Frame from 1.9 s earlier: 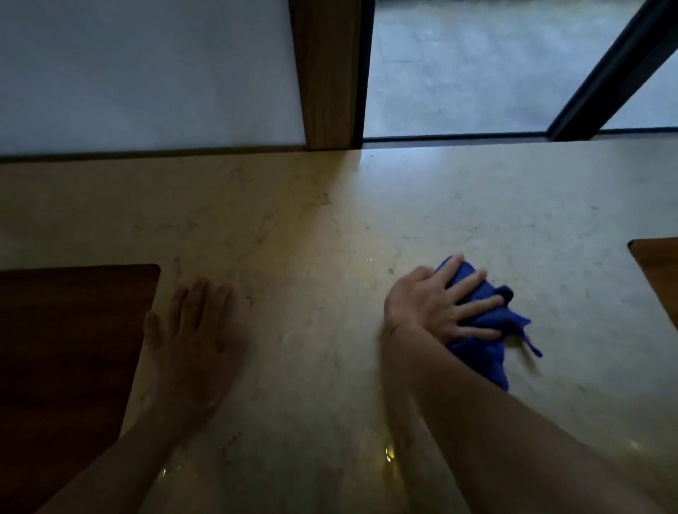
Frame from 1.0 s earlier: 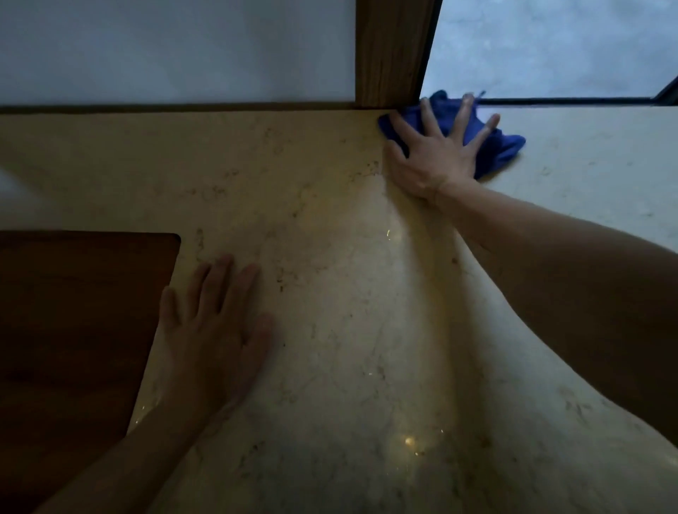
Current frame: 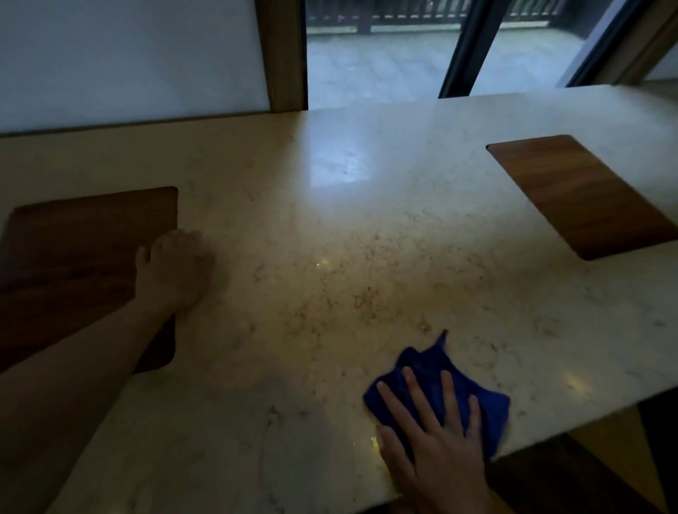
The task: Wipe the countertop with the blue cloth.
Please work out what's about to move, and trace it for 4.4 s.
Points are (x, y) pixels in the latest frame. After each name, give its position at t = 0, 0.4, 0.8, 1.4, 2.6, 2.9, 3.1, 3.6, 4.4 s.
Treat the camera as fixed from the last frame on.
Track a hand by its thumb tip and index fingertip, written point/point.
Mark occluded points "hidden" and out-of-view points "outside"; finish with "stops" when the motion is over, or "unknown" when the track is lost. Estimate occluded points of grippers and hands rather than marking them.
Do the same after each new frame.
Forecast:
blue cloth: (436, 397) (412, 391) (362, 222) (304, 124) (341, 421) (329, 461) (310, 395) (317, 180) (207, 199)
left hand: (207, 256)/(195, 239) (170, 253)/(159, 237) (166, 246)/(156, 234) (167, 248)/(156, 237) (94, 321)/(86, 305) (74, 299)/(66, 287) (69, 275)/(55, 264) (73, 279)/(56, 267) (73, 279)/(45, 260)
right hand: (378, 421)/(381, 381) (329, 366)/(357, 340) (314, 195)/(340, 181) (256, 120)/(283, 109) (296, 485)/(291, 433) (275, 442)/(301, 401) (256, 356)/(293, 330) (276, 165)/(296, 153) (167, 230)/(169, 211)

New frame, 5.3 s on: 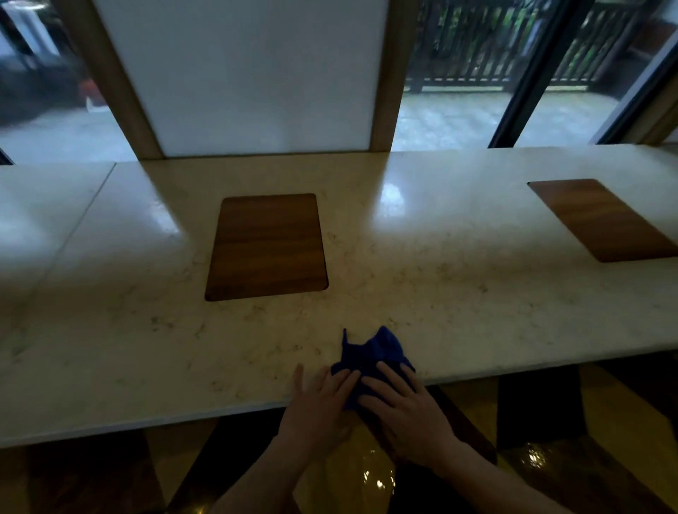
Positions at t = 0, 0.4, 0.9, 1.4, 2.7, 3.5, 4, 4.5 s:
blue cloth: (373, 364) (373, 364) (374, 356) (615, 370) outside outside outside outside
left hand: (356, 414)/(356, 363) (355, 395)/(360, 363) (376, 416)/(374, 393) (613, 373)/(603, 344) outside outside outside outside
right hand: (382, 423)/(365, 404) (403, 445)/(393, 394) (404, 399)/(402, 400) (634, 389)/(621, 365) outside outside outside outside

